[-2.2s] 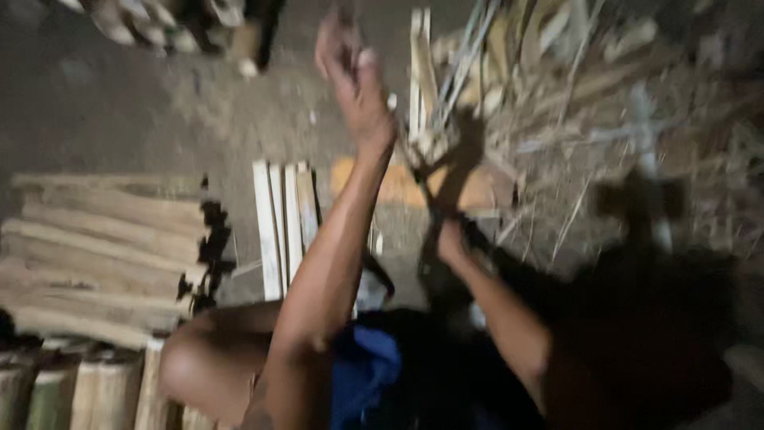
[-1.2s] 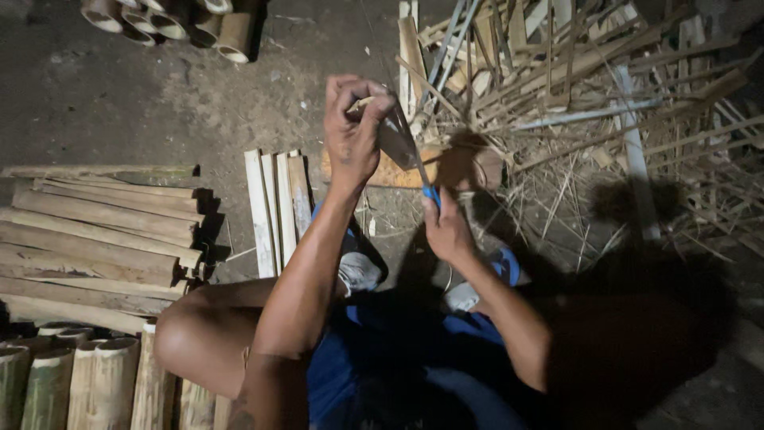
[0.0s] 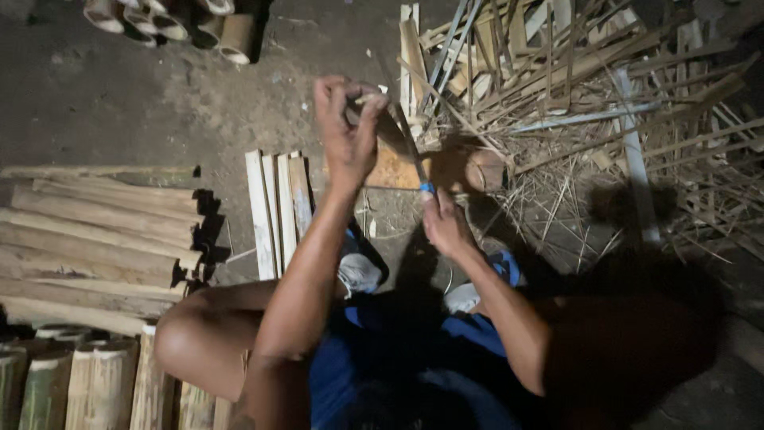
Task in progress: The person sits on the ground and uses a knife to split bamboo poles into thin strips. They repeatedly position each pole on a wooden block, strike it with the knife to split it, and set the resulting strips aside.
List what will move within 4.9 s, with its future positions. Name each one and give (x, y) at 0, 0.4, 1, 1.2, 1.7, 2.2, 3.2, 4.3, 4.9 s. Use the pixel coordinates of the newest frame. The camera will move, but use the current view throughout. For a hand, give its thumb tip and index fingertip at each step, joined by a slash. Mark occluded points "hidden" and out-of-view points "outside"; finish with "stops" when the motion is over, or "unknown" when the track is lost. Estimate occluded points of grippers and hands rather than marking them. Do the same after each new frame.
long knife with blue handle: (408, 141) (406, 139) (399, 125) (422, 162) (426, 170) (443, 190) (381, 144) (400, 143) (407, 147)
curved bamboo slat: (387, 127) (392, 125) (381, 117) (383, 118) (385, 121) (377, 100) (372, 137) (373, 123) (376, 117)
left hand: (380, 103)/(368, 99) (374, 90)/(373, 97) (377, 82)/(368, 80) (377, 80)/(368, 79) (361, 67)/(355, 66) (369, 99)/(349, 73) (325, 88)/(350, 87) (376, 97)/(338, 67) (385, 79)/(344, 55)
right hand: (434, 199)/(434, 204) (424, 197)/(425, 197) (432, 191)/(433, 191) (429, 198)/(433, 207) (425, 193)/(429, 204) (441, 209)/(443, 231) (411, 200)/(419, 188) (424, 196)/(426, 199) (420, 192)/(428, 182)

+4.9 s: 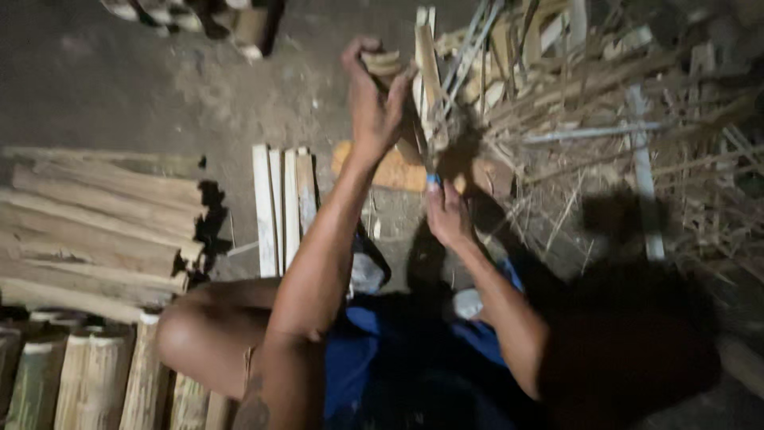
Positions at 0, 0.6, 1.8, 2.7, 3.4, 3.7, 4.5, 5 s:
long knife with blue handle: (421, 141) (410, 134) (306, 183) (267, 225) (277, 194) (327, 157) (509, 127) (517, 123)
curved bamboo slat: (399, 110) (389, 105) (208, 161) (75, 253) (75, 253) (75, 253) hidden hidden
curved bamboo slat: (264, 210) (264, 210) (264, 210) (176, 260) (126, 220) (162, 194) (538, 207) (551, 205)
left hand: (410, 70)/(370, 41) (379, 58)/(315, 32) (275, 192)/(252, 200) (252, 238)/(242, 242) (241, 216)/(222, 211) (275, 159)/(245, 133) (480, 192)/(482, 137) (494, 192)/(496, 137)
right hand: (432, 188)/(440, 178) (426, 184)/(425, 185) (340, 216)/(351, 227) (311, 257)/(322, 255) (319, 246)/(325, 244) (354, 222)/(361, 226) (512, 227)/(510, 204) (522, 221)/(533, 192)

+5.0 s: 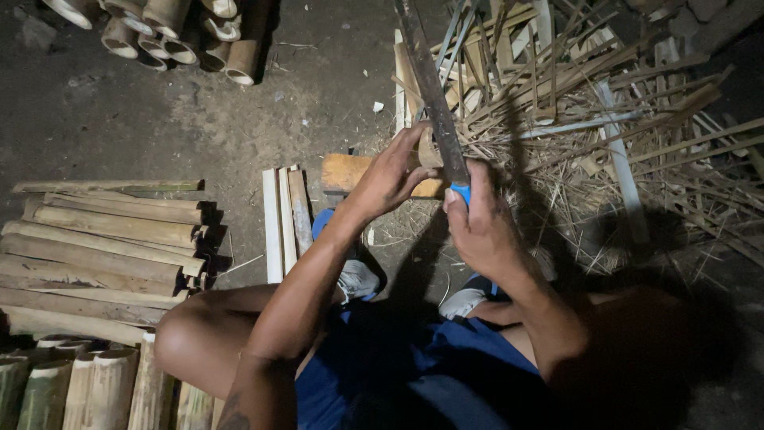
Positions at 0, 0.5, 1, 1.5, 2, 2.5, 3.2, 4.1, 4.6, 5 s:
long knife with blue handle: (434, 102) (419, 107) (434, 80) (395, 113) (391, 135) (402, 171) (430, 164) (401, 173) (406, 162) (428, 114)
curved bamboo slat: (430, 149) (426, 149) (425, 141) (404, 133) (411, 147) (394, 123) (394, 81) (365, 114) (377, 97) (376, 106)
left hand: (436, 173)/(429, 122) (427, 171)/(414, 120) (402, 147)/(373, 85) (375, 48)/(369, 34) (347, 55)/(347, 56) (363, 96)/(377, 77) (397, 60)/(386, 28) (338, 74)/(317, 33) (362, 53)/(347, 14) (355, 55)/(342, 17)
right hand: (455, 193)/(460, 164) (445, 184)/(458, 163) (459, 164)/(478, 143) (428, 166)/(440, 147) (439, 177)/(449, 162) (421, 200)/(426, 187) (423, 174)/(431, 163) (415, 195)/(417, 187) (414, 182)/(423, 171) (425, 170)/(434, 163)

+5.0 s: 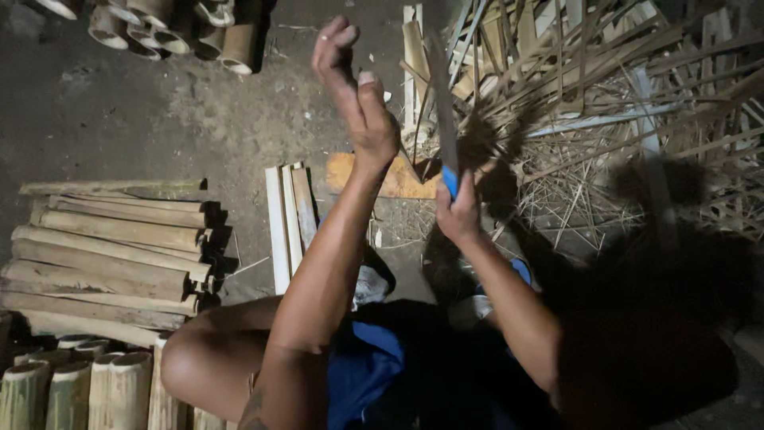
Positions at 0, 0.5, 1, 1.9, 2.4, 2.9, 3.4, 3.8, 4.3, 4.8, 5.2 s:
long knife with blue handle: (443, 119) (442, 198) (517, 167) (412, 182) (438, 187) (435, 199) (430, 191) (439, 173) (426, 180) (375, 129) (409, 177)
curved bamboo slat: (392, 134) (380, 148) (383, 162) (388, 180) (389, 179) (377, 172) (374, 172) (374, 155) (389, 160) (386, 155) (375, 157)
left hand: (365, 74)/(349, 31) (344, 86)/(330, 57) (351, 106)/(340, 100) (369, 153)/(361, 150) (348, 138)/(342, 134) (329, 133)/(327, 129) (329, 131)/(324, 133) (332, 115)/(326, 119) (371, 121)/(355, 117) (354, 120)/(343, 123) (336, 117)/(325, 122)
right hand: (441, 181)/(451, 172) (464, 229)/(472, 212) (515, 206)/(526, 196) (432, 225)/(433, 227) (433, 210)/(439, 211) (432, 211)/(436, 219) (436, 209)/(438, 215) (444, 213)/(454, 225) (435, 218)/(439, 231) (406, 219)/(409, 198) (421, 211)/(424, 212)

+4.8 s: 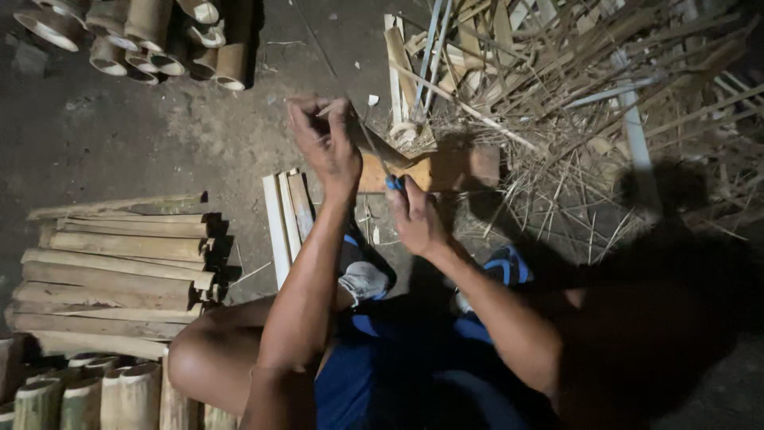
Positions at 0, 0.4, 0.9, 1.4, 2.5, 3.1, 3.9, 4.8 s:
long knife with blue handle: (358, 119) (396, 170) (364, 128) (387, 159) (433, 207) (432, 193) (405, 172) (400, 193)
curved bamboo slat: (368, 140) (358, 142) (349, 137) (347, 136) (357, 138) (351, 138) (347, 167) (336, 161)
left hand: (337, 108)/(327, 112) (320, 106)/(311, 111) (326, 101)/(313, 97) (313, 97)/(302, 100) (334, 132)/(325, 111) (351, 129)/(342, 121) (289, 127)/(309, 139) (257, 118)/(283, 121)
right hand: (392, 202)/(394, 184) (408, 200)/(412, 203) (411, 207)/(415, 200) (410, 200)/(413, 199) (440, 225)/(442, 241) (435, 222)/(436, 239) (417, 217)/(429, 208) (403, 210)/(408, 205)

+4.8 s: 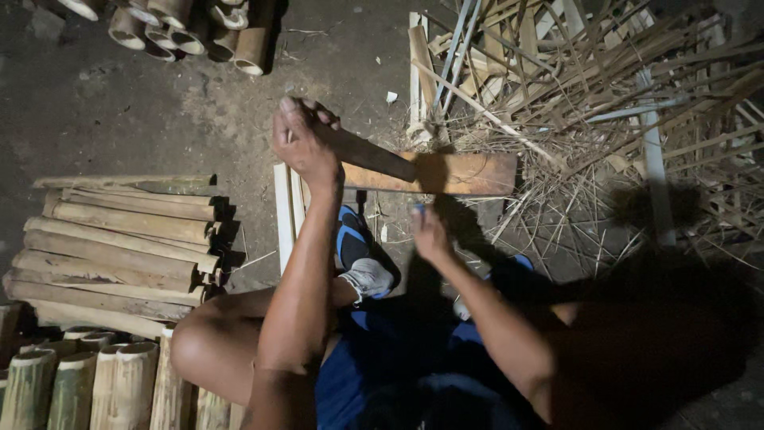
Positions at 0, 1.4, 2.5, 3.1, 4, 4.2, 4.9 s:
long knife with blue handle: (415, 189) (430, 181) (423, 185) (302, 223) (200, 276) (210, 271) (246, 242)
curved bamboo slat: (361, 150) (360, 135) (295, 104) (196, 212) (68, 320) (78, 328) (78, 328)
pale bamboo slat: (284, 215) (284, 215) (284, 215) (284, 215) (284, 215) (284, 215) (292, 241)
left hand: (286, 102)/(310, 107) (327, 92)/(301, 93) (325, 128)/(307, 115) (256, 230)/(232, 243) (137, 304)/(104, 330) (181, 276)/(178, 280) (268, 274)/(257, 269)
right hand: (418, 205)/(422, 201) (427, 204)/(433, 209) (436, 226)/(441, 241) (342, 255)/(356, 261) (252, 292)/(264, 284) (258, 291)/(270, 282) (291, 277)/(302, 275)

